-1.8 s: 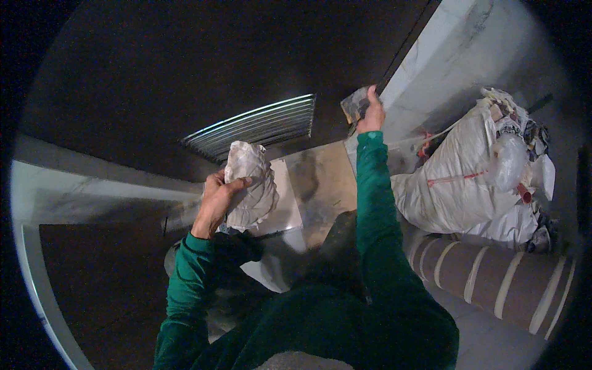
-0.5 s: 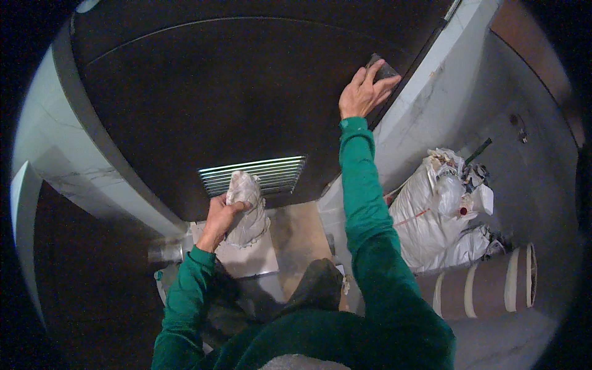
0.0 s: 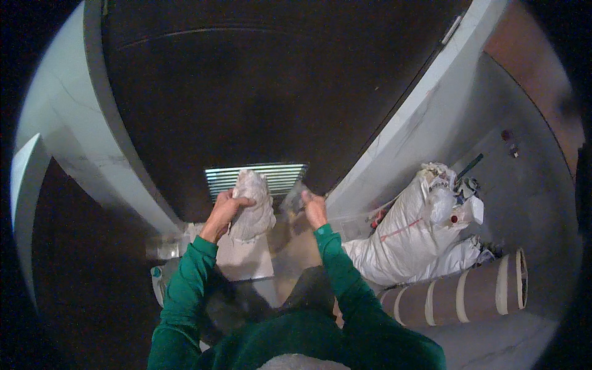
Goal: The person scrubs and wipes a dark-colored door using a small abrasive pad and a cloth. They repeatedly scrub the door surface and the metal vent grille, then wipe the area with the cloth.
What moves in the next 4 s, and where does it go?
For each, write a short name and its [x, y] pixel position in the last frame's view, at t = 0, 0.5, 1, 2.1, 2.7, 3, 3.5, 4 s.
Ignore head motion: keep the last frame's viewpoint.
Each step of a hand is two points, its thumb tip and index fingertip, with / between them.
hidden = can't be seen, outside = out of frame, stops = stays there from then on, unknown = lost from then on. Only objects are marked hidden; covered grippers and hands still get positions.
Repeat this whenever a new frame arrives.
white crumpled cloth: [253, 205] [260, 208] [257, 199] [280, 194] [274, 196] [329, 168] [262, 158] [281, 43]
gray abrasive pad: [294, 200] hidden hidden hidden [253, 197] [223, 186] [214, 196] [216, 195]
left hand: [252, 202]/[253, 196] [254, 201]/[258, 199] [258, 194]/[260, 195] [257, 194]/[262, 194] [253, 185]/[261, 186] [211, 173]/[218, 172] [202, 181]/[209, 178] [205, 181]/[212, 178]
right hand: [301, 192]/[301, 191] [276, 192]/[273, 190] [255, 215]/[263, 191] [276, 203]/[284, 183] [275, 205]/[279, 185] [326, 172]/[333, 158] [267, 165]/[276, 140] [265, 72]/[287, 36]

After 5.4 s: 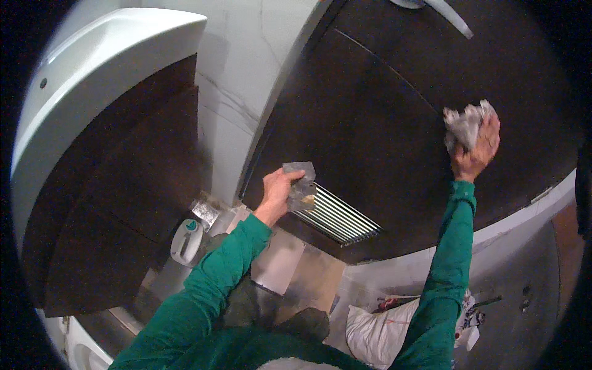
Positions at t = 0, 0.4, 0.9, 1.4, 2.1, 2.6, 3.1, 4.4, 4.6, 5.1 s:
white crumpled cloth: [466, 126] [473, 134] [470, 131] [470, 130] [469, 129] [469, 129] [468, 128] [452, 140] [394, 122] [298, 111]
gray abrasive pad: [301, 185] [306, 70] [334, 29] [322, 39] [327, 80] [334, 42] [323, 47] [323, 136] [325, 189] [330, 198]
left hand: [301, 171]/[303, 169] [306, 73]/[306, 59] [328, 47]/[334, 29] [321, 47]/[325, 31] [322, 80]/[336, 57] [321, 62]/[336, 39] [316, 58]/[326, 34] [314, 136]/[327, 115] [324, 193]/[330, 184] [329, 199]/[329, 198]
right hand: [456, 129]/[486, 108] [462, 140]/[492, 123] [458, 138]/[491, 123] [459, 137]/[491, 122] [456, 136]/[490, 122] [457, 137]/[490, 122] [455, 135]/[489, 122] [442, 145]/[475, 128] [397, 144]/[405, 106] [317, 113]/[298, 86]

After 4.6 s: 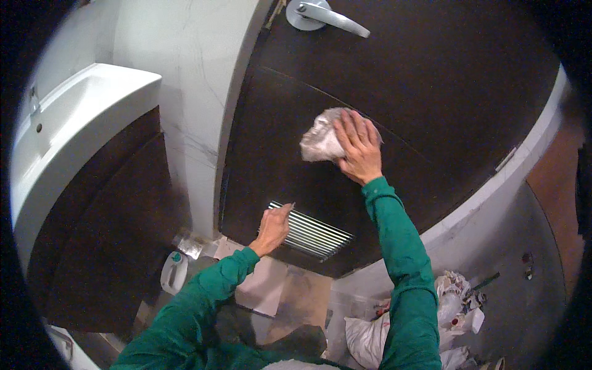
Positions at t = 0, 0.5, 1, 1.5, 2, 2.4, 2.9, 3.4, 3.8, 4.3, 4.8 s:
white crumpled cloth: [331, 136] [248, 145] [301, 92] [342, 86] [326, 48] [434, 1] outside [414, 90] [255, 65] [339, 131] [268, 85]
gray abrasive pad: [287, 209] [294, 217] [298, 219] [300, 216] [292, 211] [287, 206] [293, 210] [285, 210] [295, 215] [298, 227] [299, 227]
dark door with vent grille and lever handle: [370, 120] [370, 120] [370, 120] [370, 120] [379, 121] [370, 124] [372, 125] [372, 125] [346, 116] [352, 118] [352, 123]
left hand: [286, 213]/[290, 203] [293, 218]/[294, 218] [296, 223]/[297, 222] [297, 218]/[298, 217] [288, 212]/[289, 211] [283, 203]/[281, 204] [288, 209]/[287, 209] [281, 209]/[279, 211] [293, 216]/[291, 218] [292, 235]/[291, 233] [291, 236]/[290, 234]
right hand: [340, 154]/[336, 119] [265, 143]/[244, 123] [315, 111]/[307, 81] [357, 93]/[351, 67] [339, 49]/[333, 34] [426, 14]/outside outside [413, 112]/[426, 76] [262, 87]/[245, 57] [343, 148]/[339, 119] [272, 90]/[266, 69]

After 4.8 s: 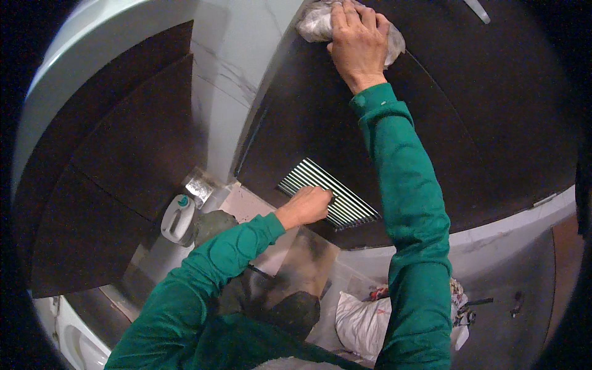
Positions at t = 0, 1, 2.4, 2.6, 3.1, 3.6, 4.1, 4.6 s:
white crumpled cloth: [342, 28] [439, 126] [269, 168] [336, 97] [251, 190] [310, 246] [269, 204] [334, 256]
gray abrasive pad: [331, 196] [329, 200] [278, 237] [278, 248] [268, 235] [263, 242] hidden hidden
left hand: [320, 205]/[319, 202] [323, 204]/[321, 203] [311, 252]/[309, 248] [313, 261]/[310, 257] [306, 240]/[301, 240] [303, 250]/[300, 243] [303, 245]/[304, 237] [305, 233]/[314, 227]
right hand: [345, 36]/[345, 10] [446, 148]/[456, 116] [275, 171]/[264, 156] [331, 115]/[337, 85] [247, 190]/[240, 178] [309, 247]/[312, 238] [282, 204]/[276, 199] [333, 251]/[338, 248]

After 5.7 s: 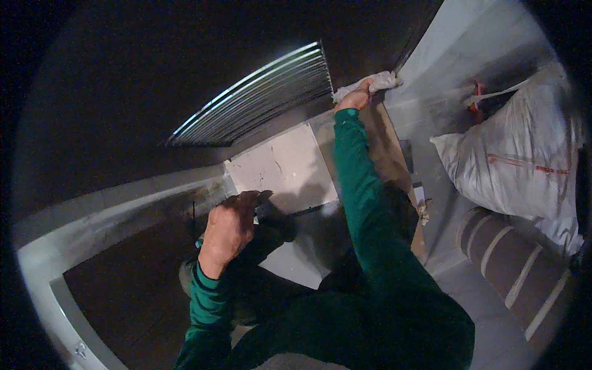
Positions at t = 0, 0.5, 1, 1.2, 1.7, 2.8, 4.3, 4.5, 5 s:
white crumpled cloth: [368, 86] [396, 6] [384, 26] outside hidden [319, 151] [169, 151] [168, 152] [161, 155]
gray abrasive pad: [261, 198] [271, 188] [274, 183] [268, 177] [275, 176] [289, 172] [38, 151] [37, 151] [41, 165]
left hand: [245, 210]/[253, 198] [257, 203]/[265, 189] [265, 195]/[272, 183] [258, 189]/[264, 178] [261, 191]/[267, 182] [255, 171]/[271, 160] [160, 146]/[180, 140] [159, 148]/[179, 141] [154, 153]/[172, 146]
right hand: [370, 77]/[368, 75] [361, 21]/[367, 11] [371, 5]/[379, 6] outside unknown

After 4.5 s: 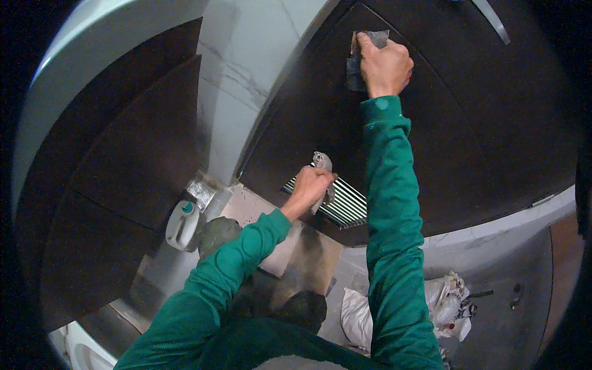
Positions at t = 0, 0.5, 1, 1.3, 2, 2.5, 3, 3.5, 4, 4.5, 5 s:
white crumpled cloth: [322, 176] [322, 173] [321, 172] [321, 172] [321, 173] [332, 186] [331, 183] [331, 185] [331, 187] [331, 189] [327, 189]
gray abrasive pad: [364, 60] [366, 76] [366, 60] [344, 97] [318, 68] [324, 97] [320, 95] [301, 104] [299, 107] [335, 103] [339, 102]
left hand: [335, 176]/[330, 182] [333, 175]/[330, 180] [331, 175]/[328, 182] [331, 177]/[329, 179] [329, 180]/[330, 181] [334, 197]/[329, 198] [334, 198]/[328, 196] [335, 206]/[329, 195] [338, 203]/[331, 191] [336, 204]/[329, 203] [329, 201]/[328, 199]
right hand: [357, 36]/[371, 47] [355, 49]/[363, 55] [359, 32]/[373, 39] [338, 68]/[347, 72] [316, 56]/[329, 58] [316, 82]/[324, 88] [316, 75]/[327, 82] [299, 93]/[309, 99] [293, 104]/[306, 109] [328, 81]/[336, 90] [331, 83]/[339, 90]

